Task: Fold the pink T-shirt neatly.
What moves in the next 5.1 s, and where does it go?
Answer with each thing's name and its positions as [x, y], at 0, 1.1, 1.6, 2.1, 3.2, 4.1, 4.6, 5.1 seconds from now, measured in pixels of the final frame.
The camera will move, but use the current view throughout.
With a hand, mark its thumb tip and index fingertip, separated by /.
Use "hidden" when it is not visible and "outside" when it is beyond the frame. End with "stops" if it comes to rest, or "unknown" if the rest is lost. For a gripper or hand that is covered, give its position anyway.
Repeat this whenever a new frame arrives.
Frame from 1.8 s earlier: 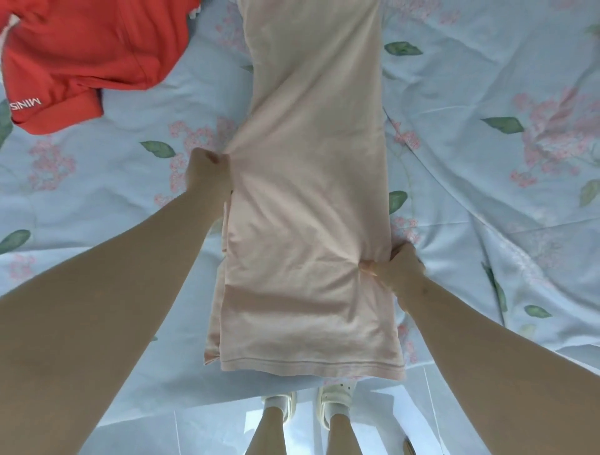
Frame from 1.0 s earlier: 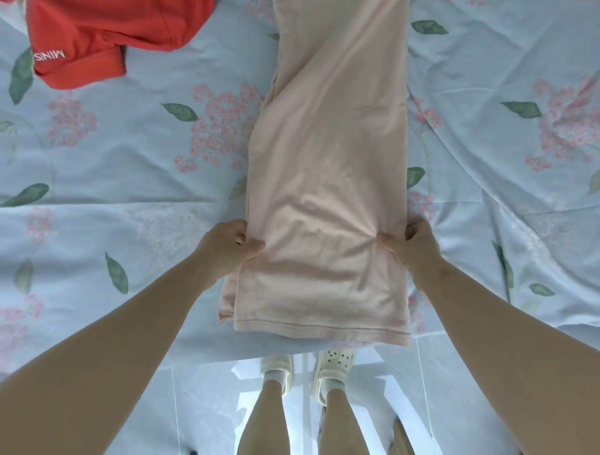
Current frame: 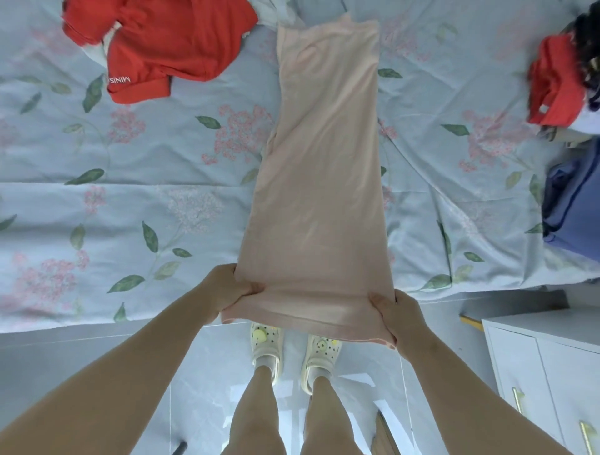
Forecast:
pink T-shirt: [321, 178] [331, 74] [329, 90] [332, 88] [335, 38] [341, 133] [344, 115] [368, 14]
left hand: [263, 288]/[256, 275] [268, 99]/[280, 111] [292, 68]/[293, 64] [298, 45]/[301, 47] [307, 19]/[299, 17] [316, 168]/[303, 167] [306, 125]/[299, 133] [294, 63]/[289, 76]
right hand: [372, 296]/[372, 300] [415, 118]/[407, 121] [369, 96]/[366, 92] [363, 51]/[357, 46] [379, 22]/[385, 13] [381, 187]/[380, 187] [378, 130]/[380, 129] [434, 70]/[434, 56]

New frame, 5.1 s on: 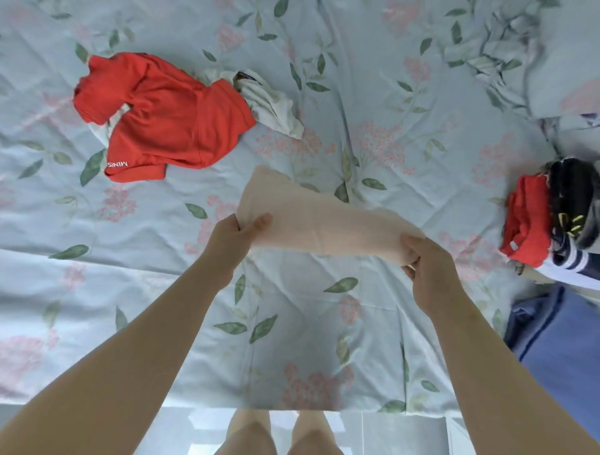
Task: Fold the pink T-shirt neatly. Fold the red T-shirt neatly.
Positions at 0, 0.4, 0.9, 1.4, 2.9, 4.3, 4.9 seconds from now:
pink T-shirt: [328, 225] [308, 323] [311, 320] [422, 356] outside hidden hidden
left hand: [269, 215]/[266, 216] [261, 343]/[257, 344] [285, 302]/[272, 304] [361, 288]/[345, 280] [496, 317]/[479, 295] [79, 274]/[91, 262] [115, 190]/[125, 181]
right hand: [400, 238]/[399, 231] [359, 357]/[359, 358] [349, 315]/[354, 317] [473, 351]/[464, 347] [543, 336]/[536, 323] [130, 290]/[148, 276] [158, 220]/[169, 215]

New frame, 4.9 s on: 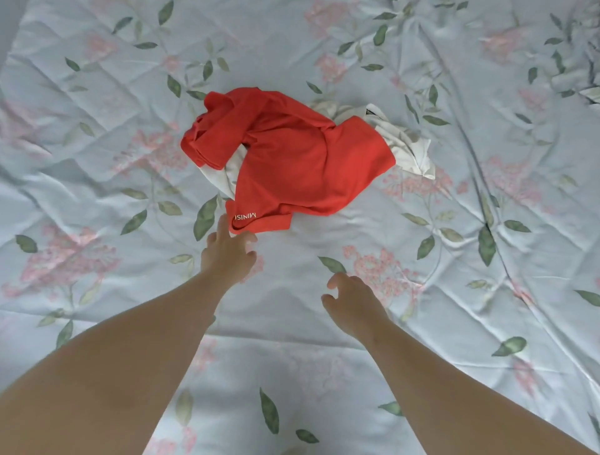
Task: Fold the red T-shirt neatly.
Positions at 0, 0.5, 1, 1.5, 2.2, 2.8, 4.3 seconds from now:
red polo T-shirt: [286, 158] [287, 155] [392, 280] [479, 442] [488, 345] [549, 288] outside
left hand: [251, 250]/[255, 237] [270, 231]/[261, 209] [460, 278]/[499, 254] outside outside unknown
right hand: [327, 292]/[327, 280] [322, 286]/[321, 273] [518, 375]/[528, 283] outside outside outside outside

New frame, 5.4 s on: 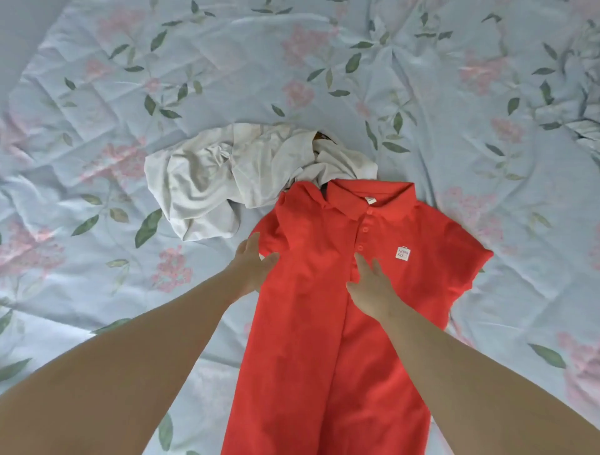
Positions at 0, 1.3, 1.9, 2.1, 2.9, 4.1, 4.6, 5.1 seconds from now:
red polo T-shirt: [337, 328] [334, 311] [349, 312] [350, 309] [352, 308] [343, 308] [344, 307] [353, 309]
left hand: [274, 249]/[257, 228] [240, 236]/[215, 220] [357, 284]/[344, 249] [354, 282]/[342, 248] [348, 274]/[342, 247] [253, 239]/[241, 242] [307, 234]/[303, 212] [297, 229]/[279, 207]
right hand: [350, 281]/[356, 251] [322, 277]/[338, 242] [463, 288]/[485, 297] [432, 263]/[442, 245] [483, 293]/[488, 299] [345, 279]/[367, 252] [346, 281]/[367, 252] [437, 266]/[455, 256]

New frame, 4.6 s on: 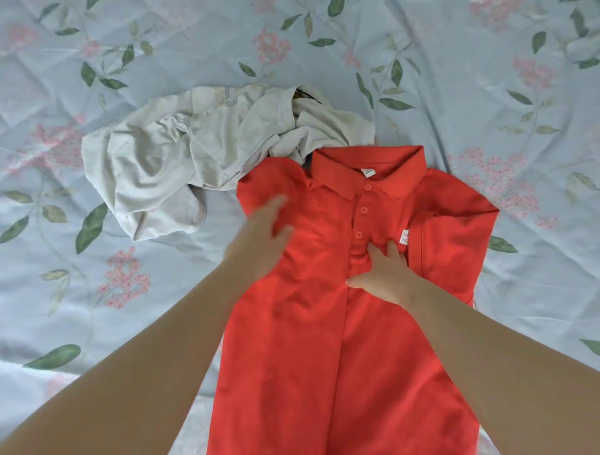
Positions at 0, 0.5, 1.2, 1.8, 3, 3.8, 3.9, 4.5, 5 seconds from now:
red polo T-shirt: [342, 310] [354, 313] [351, 304] [368, 317] [292, 323] [274, 369] [278, 360] [274, 374] [270, 404]
left hand: [288, 221]/[282, 193] [276, 215]/[250, 188] [299, 219]/[309, 197] [413, 213]/[409, 224] [265, 244]/[249, 249] [233, 452]/[236, 434] outside outside outside
right hand: [344, 277]/[368, 238] [459, 250]/[481, 235] [458, 252]/[477, 258] [408, 280]/[420, 231] [295, 394]/[306, 405] outside outside outside outside

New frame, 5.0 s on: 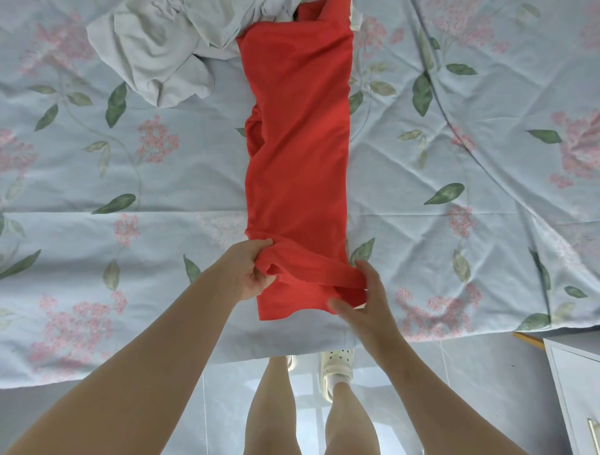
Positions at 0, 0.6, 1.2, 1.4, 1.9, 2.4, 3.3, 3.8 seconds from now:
red polo T-shirt: [298, 164] [307, 177] [303, 190] [303, 189] [304, 196] [306, 190] [303, 171] [303, 196]
left hand: [275, 246]/[276, 247] [277, 283]/[271, 284] [283, 295]/[275, 280] [274, 275]/[267, 278] [282, 217]/[259, 208] [278, 103]/[260, 93] [270, 95]/[243, 88] [267, 196]/[260, 200]
right hand: [327, 299]/[346, 258] [398, 349]/[382, 334] [370, 315]/[364, 319] [353, 275]/[360, 271] [334, 227]/[340, 232] [330, 115]/[349, 113] [332, 111]/[357, 99] [343, 211]/[345, 213]

